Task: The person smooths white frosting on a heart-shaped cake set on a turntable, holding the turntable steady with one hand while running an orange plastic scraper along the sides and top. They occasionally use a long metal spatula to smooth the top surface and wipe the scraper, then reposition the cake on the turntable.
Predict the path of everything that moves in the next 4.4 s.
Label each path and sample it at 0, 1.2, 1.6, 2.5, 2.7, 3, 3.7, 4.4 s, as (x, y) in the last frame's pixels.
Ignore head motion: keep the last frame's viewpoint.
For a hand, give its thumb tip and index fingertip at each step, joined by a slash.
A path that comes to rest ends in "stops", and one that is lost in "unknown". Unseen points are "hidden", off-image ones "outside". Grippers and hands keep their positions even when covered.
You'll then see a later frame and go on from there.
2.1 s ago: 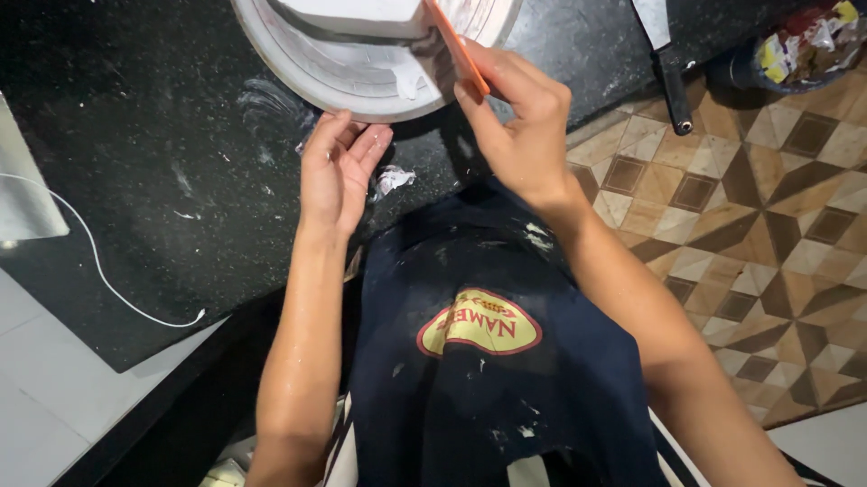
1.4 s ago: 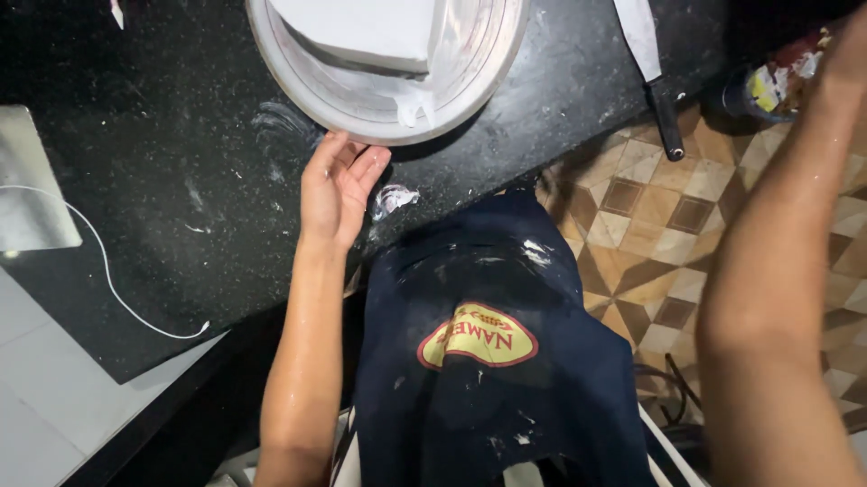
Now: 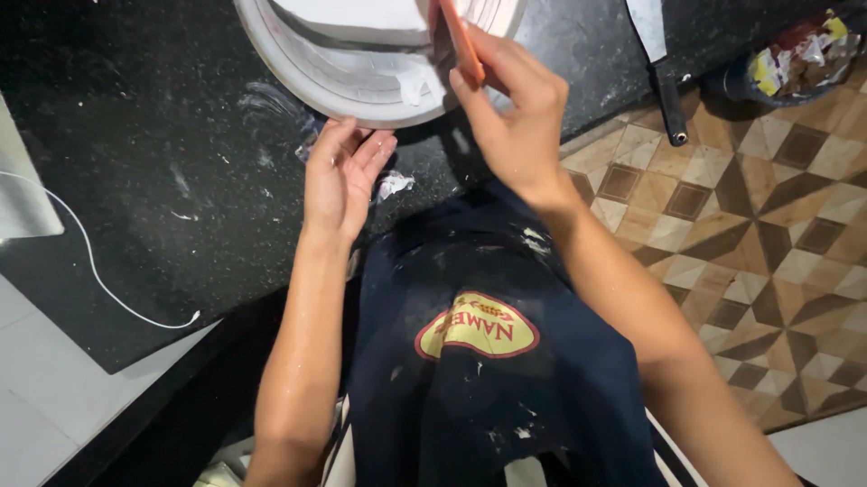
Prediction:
orange plastic scraper: (458, 35) (493, 12) (452, 45) (490, 47) (494, 42) (485, 35) (453, 40) (470, 39)
round cake turntable: (379, 22) (381, 28) (377, 30) (382, 30) (385, 31) (376, 32) (364, 38) (370, 45)
white heart-shaped cake: (358, 14) (363, 31) (364, 33) (371, 25) (361, 31) (366, 32) (363, 38) (365, 45)
left hand: (346, 121)/(356, 118) (323, 110)/(330, 94) (353, 122)/(356, 107) (385, 131)/(387, 114) (396, 134)/(404, 118) (361, 117)/(365, 103) stops
right hand: (460, 69)/(466, 20) (482, 12)/outside (452, 84)/(459, 33) (480, 83)/(495, 33) (483, 72)/(497, 24) (472, 59)/(488, 10) (446, 61)/(454, 12) (475, 60)/(475, 23)

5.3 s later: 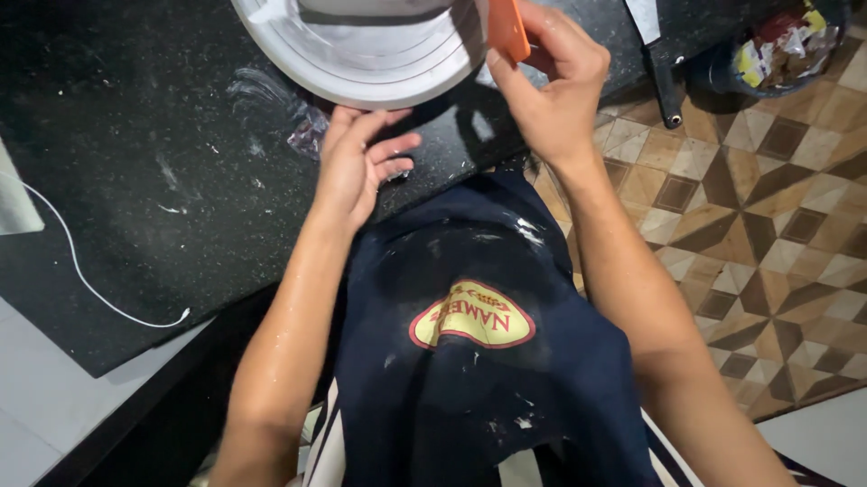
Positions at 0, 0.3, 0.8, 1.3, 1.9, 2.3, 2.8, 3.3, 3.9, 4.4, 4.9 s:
orange plastic scraper: (504, 24) (496, 20) outside outside outside outside outside outside outside outside outside
long metal spatula with black handle: (648, 30) (648, 30) (648, 30) (648, 30) outside (673, 5) (165, 192) (563, 62) outside (636, 8) outside
dark patterned wiping cloth: (312, 135) (312, 135) (312, 135) (208, 147) (302, 165) (292, 231) (207, 201) (222, 97) stops
round cake turntable: (371, 19) (367, 19) outside outside outside outside outside outside outside outside outside
white heart-shaped cake: (373, 7) (362, 8) outside outside outside outside outside outside outside outside outside
left hand: (375, 111)/(375, 97) (391, 118)/(394, 99) (341, 121)/(341, 100) (355, 166)/(323, 133) (375, 135)/(321, 90) (329, 249)/(324, 223) (218, 193)/(194, 208) (282, 111)/(264, 87) (278, 120)/(288, 109) (282, 113)/(299, 107) (300, 120)/(319, 113)
right hand: (494, 51)/(505, 5) (484, 44)/outside outside (774, 44)/(788, 14) (632, 67)/(651, 16) (656, 101)/(659, 96) (254, 220)/(244, 189) (597, 160)/(578, 125) (657, 84)/(638, 57) (619, 96)/(633, 49) outside

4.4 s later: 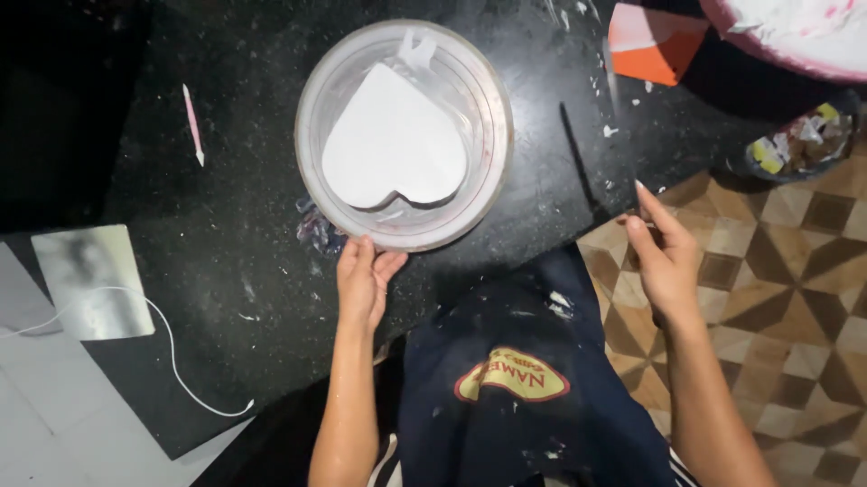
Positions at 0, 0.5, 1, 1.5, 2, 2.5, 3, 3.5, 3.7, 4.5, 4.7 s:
orange plastic scraper: (654, 45) (635, 60) (603, 50) (613, 167) (662, 178) (559, 131) (504, 138) (504, 139) (507, 137) (584, 164) hidden
long metal spatula with black handle: (630, 169) (532, 134) stops
round cake turntable: (404, 135) (391, 150) (353, 149) (349, 146) (343, 138) (398, 142) (422, 139) (416, 137) (416, 139) (428, 138) (430, 135)
white heart-shaped cake: (393, 142) (380, 149) (347, 149) (345, 145) (337, 137) (385, 145) (414, 145) (413, 144) (414, 146) (427, 138) (428, 140)
left hand: (364, 237)/(375, 230) (375, 239)/(389, 231) (380, 243)/(394, 228) (380, 242)/(395, 229) (380, 236)/(396, 224) (363, 234)/(374, 229) (366, 231)/(375, 230) (403, 238)/(411, 224) (424, 240)/(433, 223) (473, 241)/(481, 215) (416, 249)/(419, 225)
right hand: (629, 218)/(635, 183) (602, 102)/(623, 65) (594, 79)/(623, 24) (614, 173)/(626, 142) (686, 174)/(691, 170) (593, 157)/(597, 140) (524, 158)/(520, 137) (524, 160)/(516, 140) (523, 159)/(516, 139) (611, 191)/(612, 173) (855, 133)/(841, 129)

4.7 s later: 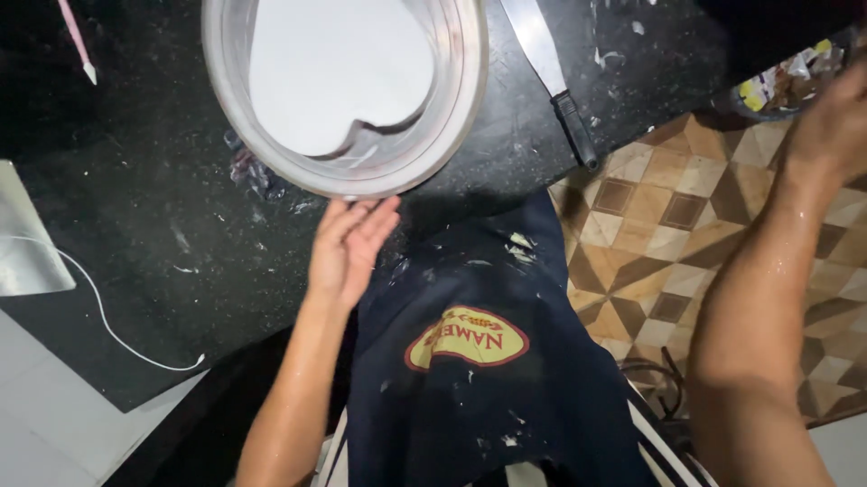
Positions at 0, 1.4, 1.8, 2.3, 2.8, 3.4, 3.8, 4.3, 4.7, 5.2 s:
long metal spatula with black handle: (546, 62) (546, 62) (590, 104) (224, 235) (528, 182) (574, 46) (614, 40) (541, 49) (523, 49) (489, 63)
dark patterned wiping cloth: (251, 170) (251, 170) (272, 172) (265, 216) (250, 195) (269, 184) stops
round cake turntable: (345, 61) (323, 74) (284, 70) (284, 70) (284, 70) (303, 67) (305, 76) (309, 72) stops
white heart-shaped cake: (336, 68) (312, 76) (267, 65) (267, 65) (267, 65) (296, 56) (301, 61) (307, 63) (322, 65) (320, 70)
left hand: (360, 207)/(364, 177) (336, 211)/(335, 190) (291, 193)/(268, 176) (261, 252)/(253, 264) (268, 229)/(256, 214) (318, 205)/(327, 190) (319, 204)/(328, 193) (317, 204)/(331, 189) (313, 196)/(325, 175) (314, 195)/(328, 178)
right hand: (859, 62)/(843, 57) (570, 90)/(588, 56) (583, 138)/(581, 122) (282, 267)/(267, 250) (525, 253)/(499, 211) (576, 146)/(585, 78) (583, 133)/(610, 61) (548, 127)/(526, 54) (539, 122)/(512, 58) (514, 128)/(478, 73)

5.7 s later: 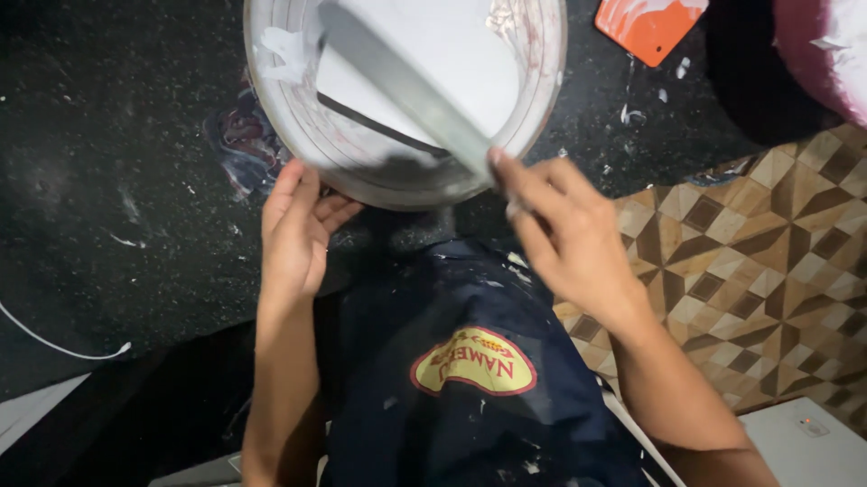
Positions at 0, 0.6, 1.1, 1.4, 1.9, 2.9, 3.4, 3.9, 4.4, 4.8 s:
long metal spatula with black handle: (454, 129) (762, 217) (252, 236) (329, 277) (627, 99) (513, 124) (395, 246) (251, 266) (618, 198) (620, 114)
dark patterned wiping cloth: (247, 146) (246, 148) (219, 236) (206, 241) (226, 173) (226, 173) (222, 153) (230, 225) (260, 156) (260, 156)
round cake turntable: (405, 54) (389, 49) (389, 49) (389, 49) (398, 89) (404, 60) (389, 56) (389, 56) (392, 56) (375, 51)
white heart-shaped cake: (423, 57) (407, 45) (407, 45) (407, 45) (416, 88) (409, 60) (397, 59) (397, 59) (402, 55) (378, 52)
left hand: (308, 172)/(321, 150) (278, 175)/(254, 151) (224, 273)/(219, 239) (237, 235)/(232, 246) (275, 187)/(318, 166) (293, 176)/(336, 164) (270, 170)/(230, 139) (216, 239)/(200, 245) (322, 197)/(317, 173) (315, 176)/(325, 160)
right hand: (528, 205)/(508, 151) (711, 278)/(745, 249) (333, 279)/(293, 230) (369, 302)/(329, 258) (648, 195)/(654, 142) (564, 204)/(544, 160) (467, 289)/(430, 253) (310, 281)/(274, 249) (616, 278)/(608, 235) (614, 161)/(632, 127)

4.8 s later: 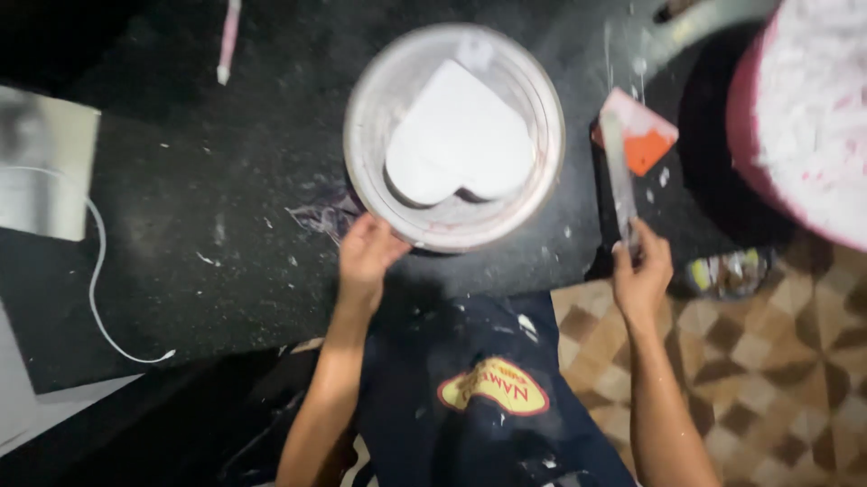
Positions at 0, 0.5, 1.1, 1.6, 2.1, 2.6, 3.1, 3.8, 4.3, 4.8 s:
long metal spatula with black handle: (625, 210) (581, 192) (637, 170) (633, 150) (606, 132) (580, 137) (573, 152) (528, 182) (507, 194) (453, 258)
round cake turntable: (454, 138) (439, 133) (438, 131) (451, 126) (456, 123) (462, 132) (471, 131) (474, 134) (472, 135) (469, 123)
white heart-shaped cake: (457, 138) (441, 132) (435, 122) (451, 114) (456, 115) (458, 121) (464, 128) (461, 133) (469, 138) (467, 126)
left hand: (385, 223)/(394, 214) (353, 196)/(362, 179) (380, 217)/(397, 209) (388, 217)/(403, 214) (387, 215)/(403, 212) (386, 217)/(399, 209) (389, 211)/(403, 207) (443, 245)/(454, 246) (425, 235)/(428, 219) (405, 231)/(409, 213)
right hand: (620, 245)/(634, 220) (581, 231)/(593, 201) (629, 226)/(642, 193) (633, 216)/(644, 180) (622, 199)/(627, 163) (609, 189)/(598, 157) (602, 203)/(588, 171) (565, 231)/(549, 195) (545, 239)/(527, 204) (505, 287)/(477, 261)

